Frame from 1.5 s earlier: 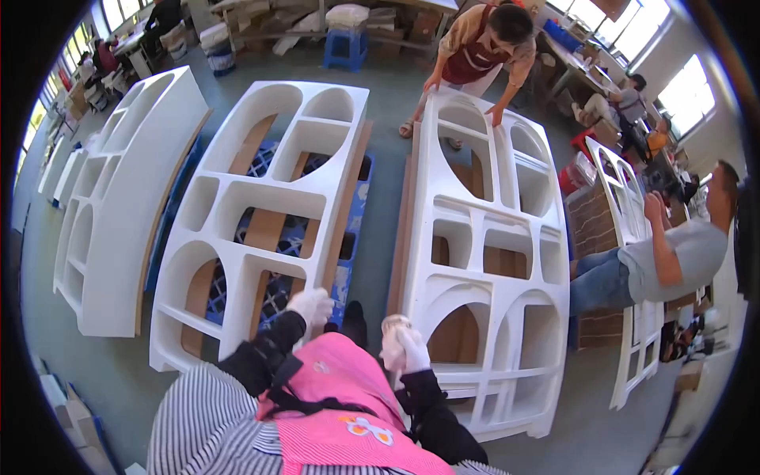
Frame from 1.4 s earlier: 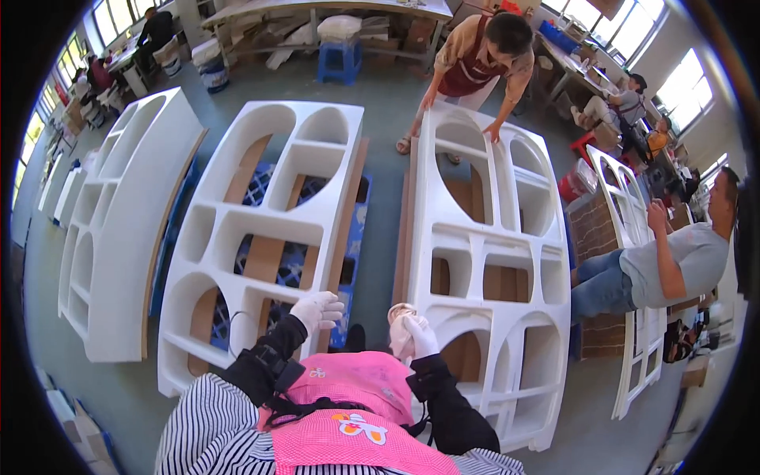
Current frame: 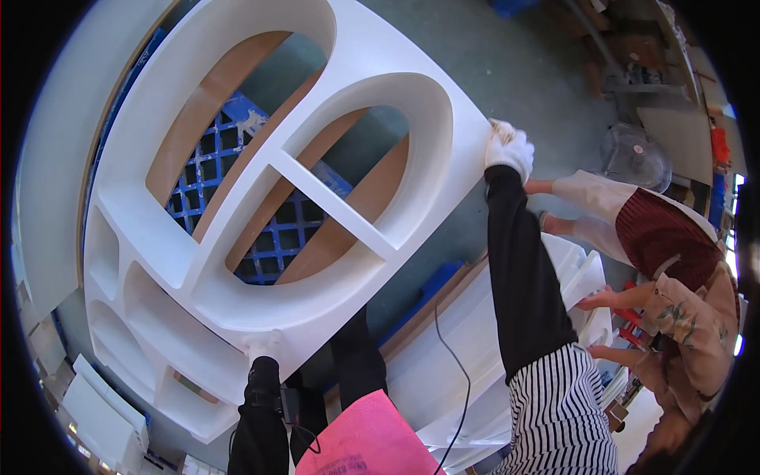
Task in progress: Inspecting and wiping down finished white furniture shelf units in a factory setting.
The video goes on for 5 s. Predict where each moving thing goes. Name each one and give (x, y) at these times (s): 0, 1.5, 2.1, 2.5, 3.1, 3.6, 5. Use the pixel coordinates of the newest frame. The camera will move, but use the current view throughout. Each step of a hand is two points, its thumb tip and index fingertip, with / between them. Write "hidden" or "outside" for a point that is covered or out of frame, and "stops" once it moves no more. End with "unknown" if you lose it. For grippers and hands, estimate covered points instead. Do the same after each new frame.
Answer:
crumpled beige wiping cloth: (495, 133) (258, 140) (248, 157) (219, 208) (183, 285) (178, 282) (390, 236)
left hand: (271, 338)/(246, 344) (224, 315)/(202, 322) unknown
right hand: (480, 134)/(493, 139) (252, 144)/(261, 135) (249, 156)/(252, 145) (222, 208)/(216, 207) (194, 282)/(176, 273) (184, 276)/(179, 277) (395, 253)/(395, 219)

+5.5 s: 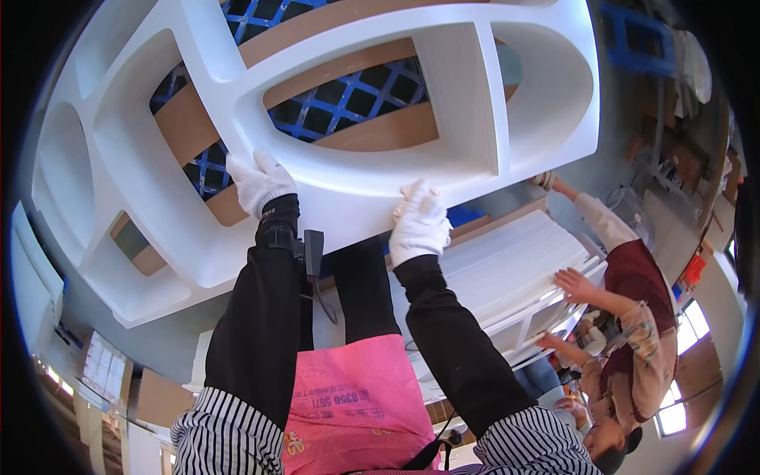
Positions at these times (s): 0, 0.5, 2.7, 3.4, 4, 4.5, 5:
crumpled beige wiping cloth: (404, 208) hidden (170, 297) (99, 283) (186, 390) (178, 402) (173, 409)
left hand: (257, 151)/(232, 159) (231, 156)/(210, 158) (164, 363)/(156, 350) (173, 377)/(166, 361) (133, 347)/(135, 341) (117, 343)/(116, 334) (189, 405)/(193, 398)
right hand: (411, 197)/(422, 186) (273, 280)/(273, 258) (172, 300)/(169, 297) (109, 291)/(96, 282) (183, 392)/(186, 388) (156, 397)/(159, 392) (172, 410)/(173, 405)

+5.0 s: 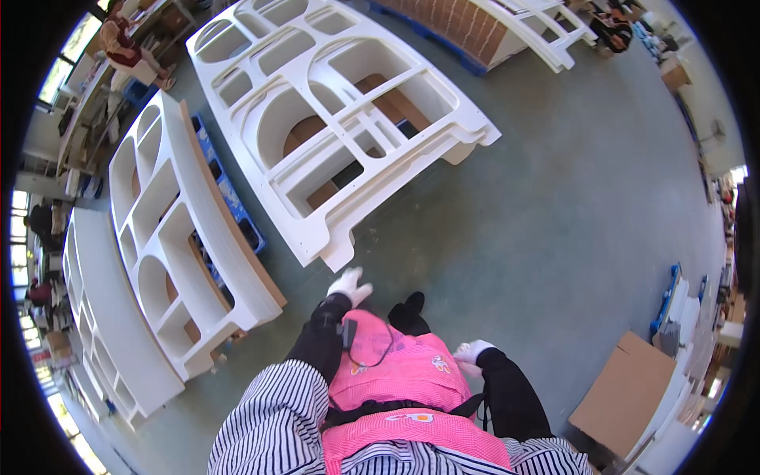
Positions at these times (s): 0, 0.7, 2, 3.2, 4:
crumpled beige wiping cloth: (464, 360) (487, 265) (447, 160) (449, 156) (494, 126)
white panel with arched cutouts: (297, 69) (289, 83) (335, 134) (329, 142) (330, 132)
left hand: (367, 287)/(359, 276) (376, 211)/(361, 182) (372, 217)/(366, 204) (383, 215)/(376, 206) (298, 249)/(282, 261)
right hand: (453, 359)/(462, 357) (479, 262)/(487, 266) (448, 159)/(443, 151) (447, 154)/(444, 147) (484, 116)/(483, 118)

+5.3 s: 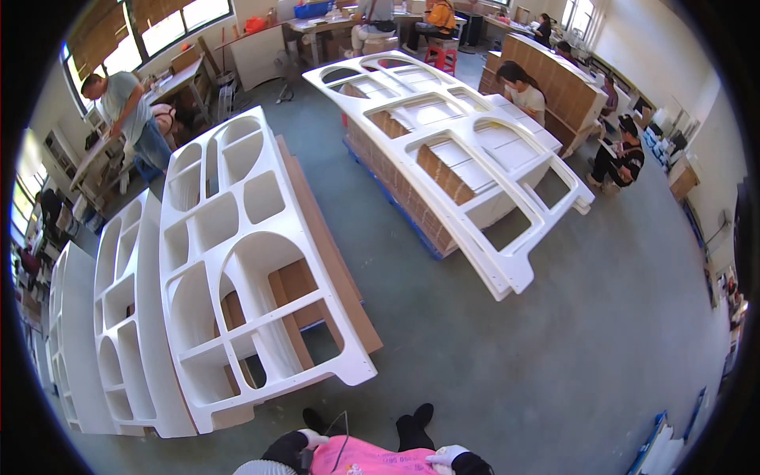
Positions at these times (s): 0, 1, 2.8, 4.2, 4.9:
crumpled beige wiping cloth: hidden (576, 338) (592, 216) (585, 218) (613, 219)
white panel with arched cutouts: (439, 122) (479, 130) (505, 169) (474, 111) (469, 109)
left hand: (331, 446)/(319, 447) (492, 277)/(470, 285) (527, 264)/(504, 257) (532, 265)/(525, 263) (513, 279)/(508, 276)
right hand: (428, 458)/(437, 464) (572, 318)/(572, 318) (581, 208)/(568, 201) (580, 215)/(576, 216) (603, 218)/(598, 215)

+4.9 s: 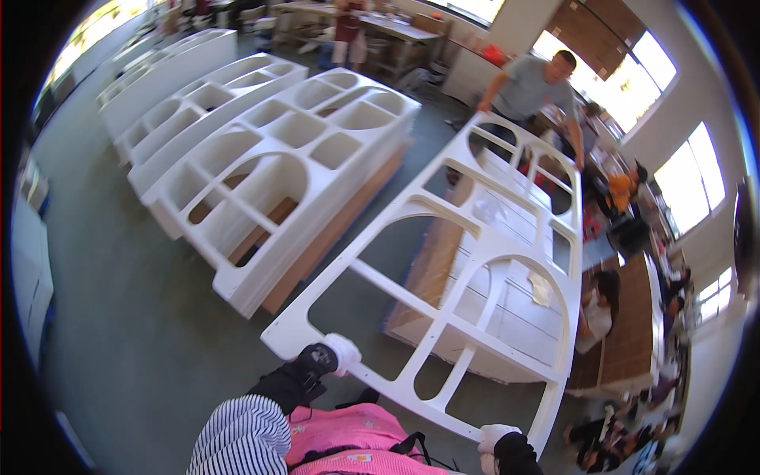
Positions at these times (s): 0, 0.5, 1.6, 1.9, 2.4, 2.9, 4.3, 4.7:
crumpled beige wiping cloth: (488, 461) hidden (198, 280) (209, 287) (208, 278) (260, 302) (206, 299) (234, 308)
white panel with arched cutouts: (493, 232) (392, 167) (277, 134) (276, 143) (282, 143) (256, 195) (237, 195) (238, 193)
left hand: (342, 370)/(346, 365) (220, 304)/(227, 302) (160, 207)/(164, 207) (165, 211)/(168, 213) (173, 196)/(177, 193) (168, 185)/(162, 182) (157, 211)/(166, 209) (150, 177)/(146, 184)
right hand: (481, 448)/(485, 441) (357, 428)/(370, 416) (205, 263)/(215, 263) (212, 272)/(224, 272) (220, 264)/(230, 265) (269, 288)/(272, 293) (225, 288)/(235, 284) (255, 290)/(261, 299)

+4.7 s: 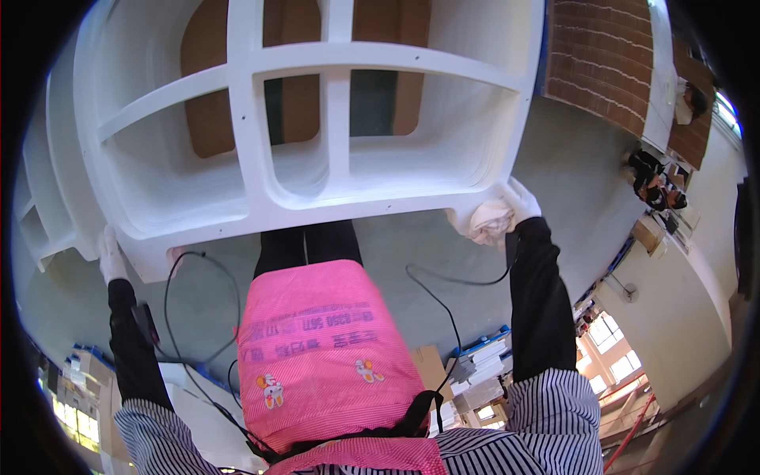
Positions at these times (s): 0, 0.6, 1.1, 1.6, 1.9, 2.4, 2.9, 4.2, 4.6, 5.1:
crumpled beige wiping cloth: (489, 221) (491, 216) (388, 231) (250, 194) (244, 233) (129, 283) (89, 300) (110, 289) (92, 323) hidden
white panel with arched cutouts: (273, 24) (289, 18) hidden hidden hidden hidden hidden hidden hidden hidden
left hand: (109, 226)/(114, 228) (140, 207)/(132, 207) (248, 359)/(248, 355) (247, 393)/(255, 395) (201, 381)/(203, 374) (125, 364)/(124, 357) (71, 323)/(73, 319) (48, 247)/(45, 243) (48, 273)/(51, 270) (34, 286)/(36, 278)
right hand: (504, 183)/(501, 178) (511, 170)/(506, 180) (354, 212)/(360, 189) (238, 197)/(250, 177) (221, 217)/(240, 185) (126, 293)/(135, 281) (93, 319)/(100, 308) (105, 279)/(111, 270) (85, 321)/(95, 319) (90, 327)/(101, 323)

